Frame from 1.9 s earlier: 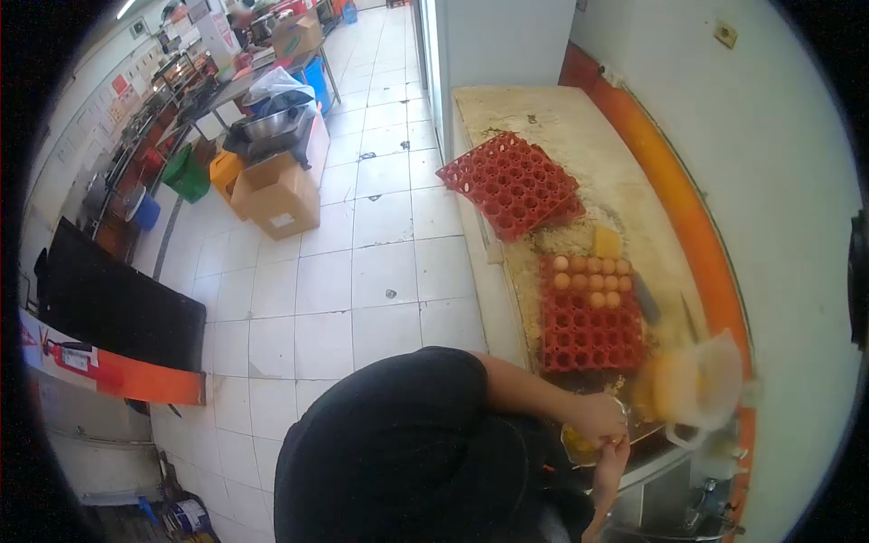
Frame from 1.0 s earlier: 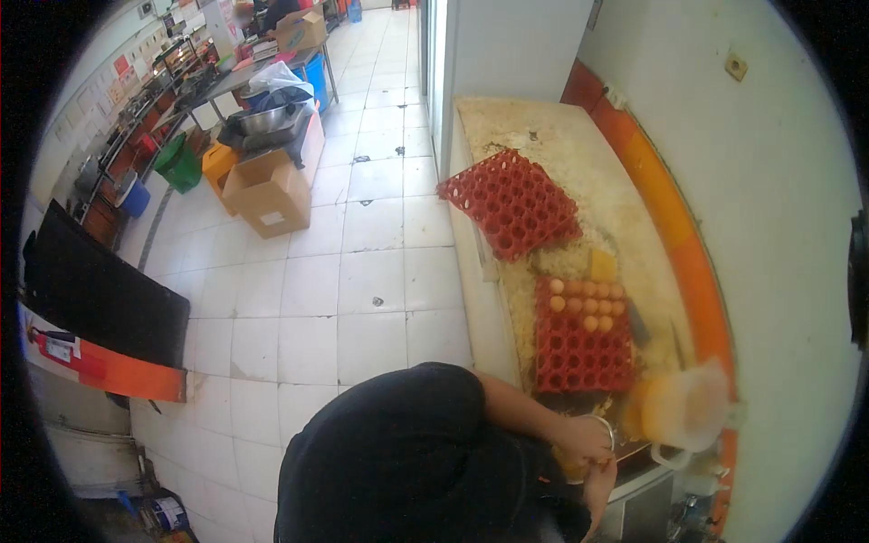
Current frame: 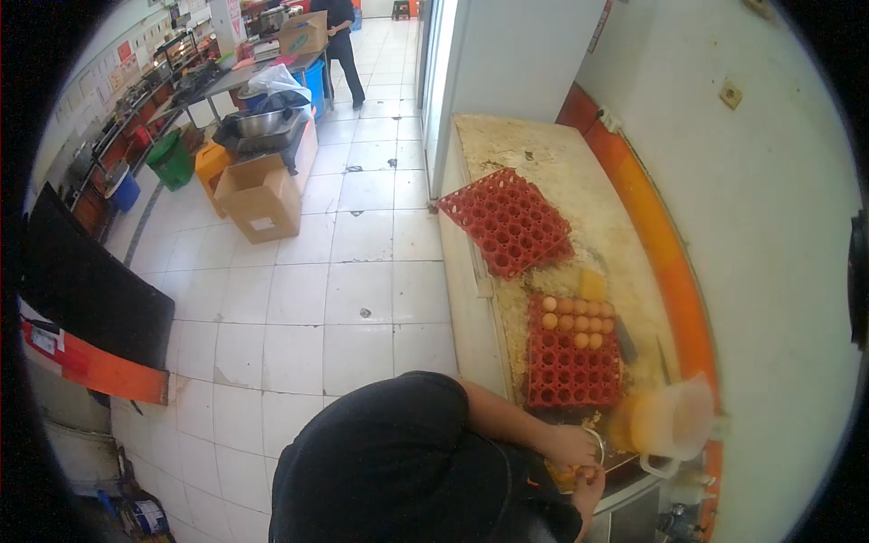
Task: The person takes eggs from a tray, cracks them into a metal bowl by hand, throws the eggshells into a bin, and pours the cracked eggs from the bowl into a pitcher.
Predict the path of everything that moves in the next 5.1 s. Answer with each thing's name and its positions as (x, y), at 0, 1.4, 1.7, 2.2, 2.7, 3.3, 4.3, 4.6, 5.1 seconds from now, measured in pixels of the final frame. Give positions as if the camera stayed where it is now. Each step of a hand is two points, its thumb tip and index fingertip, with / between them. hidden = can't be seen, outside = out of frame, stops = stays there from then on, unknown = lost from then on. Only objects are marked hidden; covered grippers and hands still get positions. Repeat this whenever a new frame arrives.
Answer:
brown egg: (589, 472) (587, 474) (588, 475) (591, 477) (592, 476) outside hidden hidden hidden
brown egg: hidden hidden hidden hidden hidden (588, 451) (587, 498) (597, 482) (596, 472)
left hand: (569, 470)/(585, 464) (560, 465)/(563, 458) (565, 466)/(568, 459) (565, 466)/(572, 457) (571, 463)/(572, 456) (601, 450)/(601, 454) (587, 483)/(619, 469) (590, 471)/(610, 465) (586, 475)/(604, 473)
right hand: (580, 472)/(586, 466) (579, 472)/(586, 467) (581, 472)/(589, 468) (583, 474)/(592, 470) (584, 475)/(592, 469) outside (580, 498)/(596, 498) (587, 482)/(606, 480) (586, 475)/(603, 462)

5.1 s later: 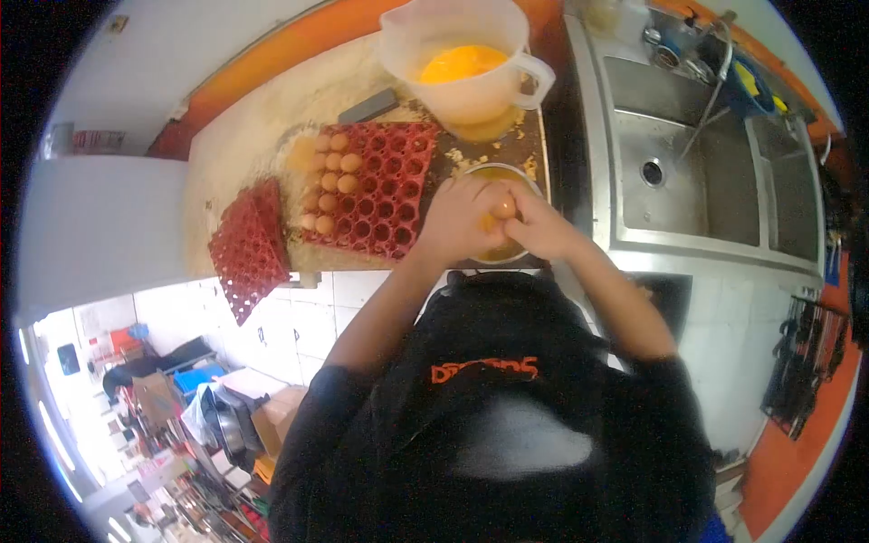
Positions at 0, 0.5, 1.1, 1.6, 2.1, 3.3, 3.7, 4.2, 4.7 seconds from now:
metal bowl: (497, 212) (497, 212) (497, 212) (497, 212) (497, 212) (503, 187) (511, 8) outside (599, 79)
brown egg: (502, 206) (492, 215) (487, 210) (484, 208) (667, 299) hidden hidden hidden hidden
brown egg: (350, 163) (350, 163) (350, 163) (350, 163) (350, 163) (350, 163) (342, 167) (329, 172) (314, 178)
left hand: (501, 224)/(505, 195) (493, 222)/(490, 194) (490, 225)/(490, 194) (479, 219)/(483, 193) (366, 165)/(337, 147) (364, 169)/(343, 156) (365, 168)/(345, 152) (355, 165)/(348, 150) (306, 181)/(313, 185)
right hand: (501, 223)/(492, 188) (486, 219)/(484, 196) (487, 227)/(484, 199) (489, 218)/(483, 185) (659, 301)/(689, 290) (547, 216)/(551, 200) outside/(586, 7) (471, 6)/(468, 1) (639, 151)/(645, 115)

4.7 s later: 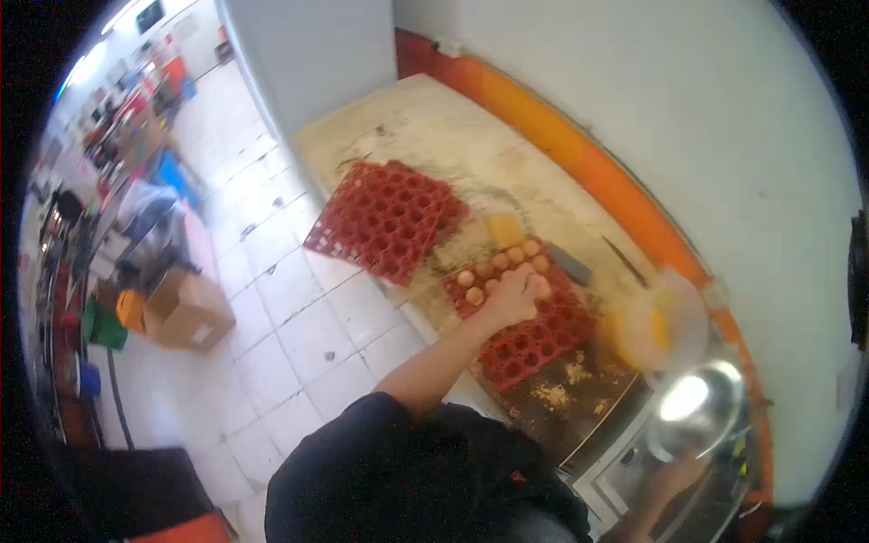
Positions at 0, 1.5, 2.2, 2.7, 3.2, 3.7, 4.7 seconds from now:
metal bowl: (697, 411) (566, 424) stops
brown egg: (540, 288) (619, 423) (578, 439) (579, 436) hidden hidden hidden
brown egg: hidden (543, 419) hidden hidden (575, 462) (588, 457) (572, 431)
left hand: (539, 284)/(531, 287) (566, 412)/(564, 412) (565, 445)/(590, 430) (568, 437)/(593, 433) (594, 487)/(600, 467) (587, 518)/(619, 483) (572, 448)/(588, 437)
right hand: (679, 455)/(696, 442) (613, 425)/(632, 418) (568, 449)/(579, 427) (564, 446)/(578, 433) (588, 542)/(617, 535) (595, 473)/(607, 459) (578, 447)/(581, 426)

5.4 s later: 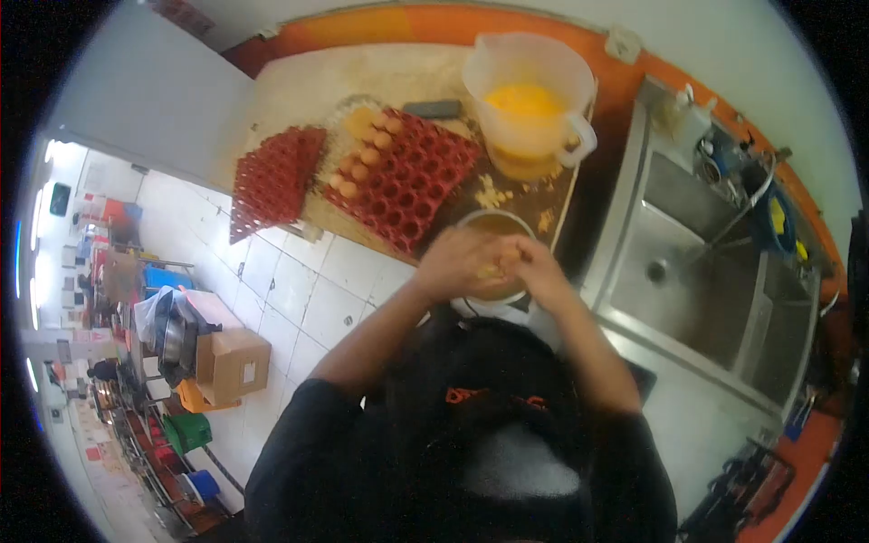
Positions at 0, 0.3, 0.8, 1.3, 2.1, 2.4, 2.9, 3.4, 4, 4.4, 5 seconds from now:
metal bowl: (493, 255) (493, 255) (493, 255) (493, 255) (434, 220) (447, 188) (536, 45) (544, 137) (490, 251) stops
brown egg: (509, 258) (587, 305) (610, 400) hidden hidden hidden hidden hidden hidden hidden hidden
brown egg: (348, 189) (348, 189) (348, 189) (347, 190) (349, 190) (345, 186) (321, 175) (351, 178) (479, 253) (546, 255) (551, 238)
brown egg: (335, 181) (335, 181) hidden hidden hidden hidden hidden (340, 193) (456, 255) (463, 238) (461, 235)
left hand: (495, 280)/(500, 245) (410, 221)/(402, 198) (350, 196)/(338, 178) (354, 189)/(341, 176) (358, 192)/(344, 177) (352, 188)/(337, 179) (310, 174)/(320, 171) (333, 189)/(344, 182) (453, 270)/(466, 249) (470, 259)/(478, 236) (481, 245)/(492, 229)
right hand: (502, 265)/(497, 248) (603, 301)/(584, 283) (627, 421)/(634, 428) (516, 283)/(523, 280) (504, 271)/(521, 274) (547, 227)/(569, 258) (572, 57)/(582, 60) (585, 196)/(593, 188) (492, 264)/(503, 247) (545, 256)/(552, 246) (540, 246)/(558, 228)

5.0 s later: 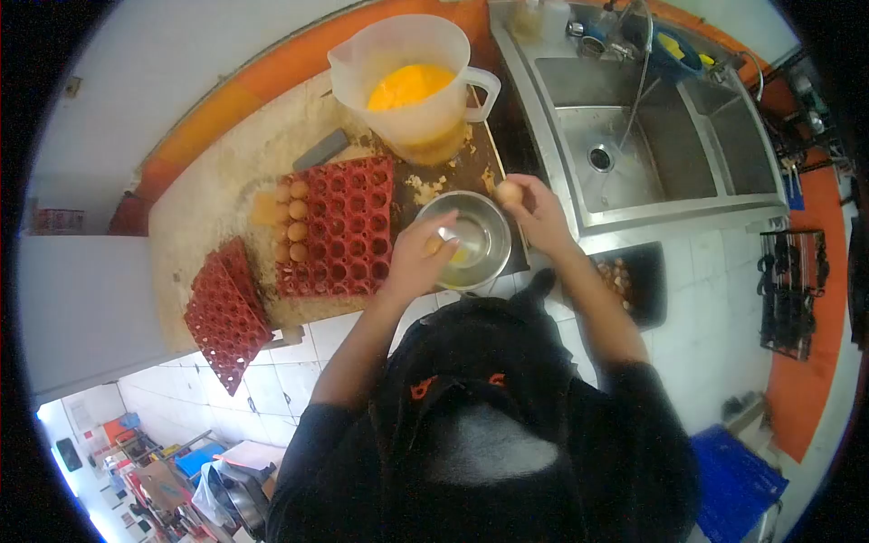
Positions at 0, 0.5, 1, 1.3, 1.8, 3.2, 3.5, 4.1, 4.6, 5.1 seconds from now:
brown egg: (509, 193) (458, 236) (462, 238) (476, 241) hidden hidden hidden hidden hidden hidden
brown egg: (432, 246) hidden hidden hidden (487, 249) (487, 220) (471, 234) (465, 237) hidden hidden
left hand: (456, 242)/(455, 221) (448, 250)/(458, 219) (443, 252)/(462, 223) (459, 253)/(469, 218) (484, 253)/(499, 228) (461, 247)/(466, 209) (452, 246)/(467, 222) (442, 253)/(440, 211) (312, 247)/(282, 234) (298, 246)/(282, 250)
right hand: (505, 206)/(508, 180) (461, 247)/(447, 223) (469, 250)/(453, 219) (471, 260)/(468, 232) (584, 270)/(585, 248) (491, 231)/(487, 191) (470, 245)/(458, 213) (468, 254)/(452, 226) (651, 280)/(668, 264) (628, 261)/(641, 246)

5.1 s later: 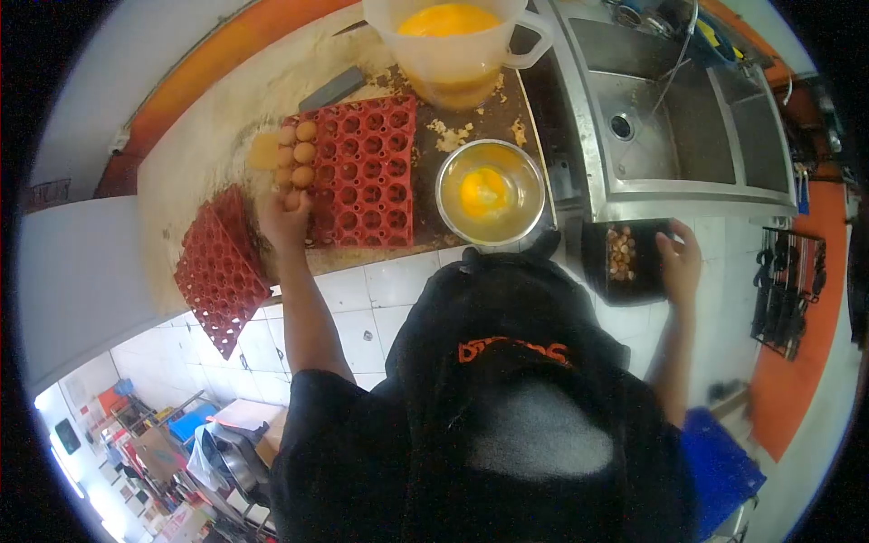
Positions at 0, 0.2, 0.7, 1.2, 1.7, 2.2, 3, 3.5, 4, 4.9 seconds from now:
brown egg: (293, 200) (285, 201) (497, 228) (561, 147) (529, 168) (500, 188) (499, 195) (522, 189) (671, 243) hidden
brown egg: hidden hidden (471, 224) (458, 229) hidden hidden hidden hidden (537, 182) (526, 134)
left hand: (304, 192)/(285, 197) (282, 199)/(276, 203) (496, 222)/(476, 213) (454, 200)/(457, 206) (517, 186)/(513, 151) (505, 199)/(497, 168) (510, 195)/(499, 170) (520, 204)/(516, 168) (544, 165)/(547, 146) (511, 172)/(494, 152)
right hand: (659, 235)/(672, 222) (630, 225)/(638, 207) (485, 253)/(486, 211) (559, 161)/(565, 136) (532, 181)/(512, 157) (506, 204)/(489, 176) (505, 204)/(493, 175) (523, 214)/(497, 185) (677, 237)/(681, 208) (535, 154)/(539, 120)

